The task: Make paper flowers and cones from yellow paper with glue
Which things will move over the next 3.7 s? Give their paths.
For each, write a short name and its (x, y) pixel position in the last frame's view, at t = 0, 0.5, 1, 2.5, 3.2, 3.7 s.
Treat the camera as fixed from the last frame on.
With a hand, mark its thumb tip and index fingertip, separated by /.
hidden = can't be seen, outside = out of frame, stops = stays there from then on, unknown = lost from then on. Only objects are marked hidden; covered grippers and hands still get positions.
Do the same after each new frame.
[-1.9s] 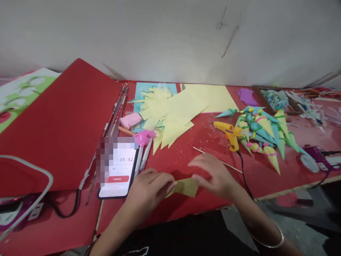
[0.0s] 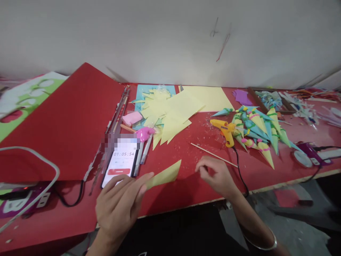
folded yellow paper piece: (164, 175) (180, 166) (164, 167) (177, 191) (176, 174) (177, 169)
left hand: (148, 185)/(156, 177) (185, 199)/(183, 178) (163, 169)/(167, 179) (169, 161)/(163, 178) (167, 161)/(163, 172) (166, 159)/(164, 168)
right hand: (198, 167)/(195, 172) (188, 168)/(184, 153) (172, 172)/(174, 162) (176, 165)/(187, 177) (182, 155)/(189, 166) (183, 157)/(194, 167)

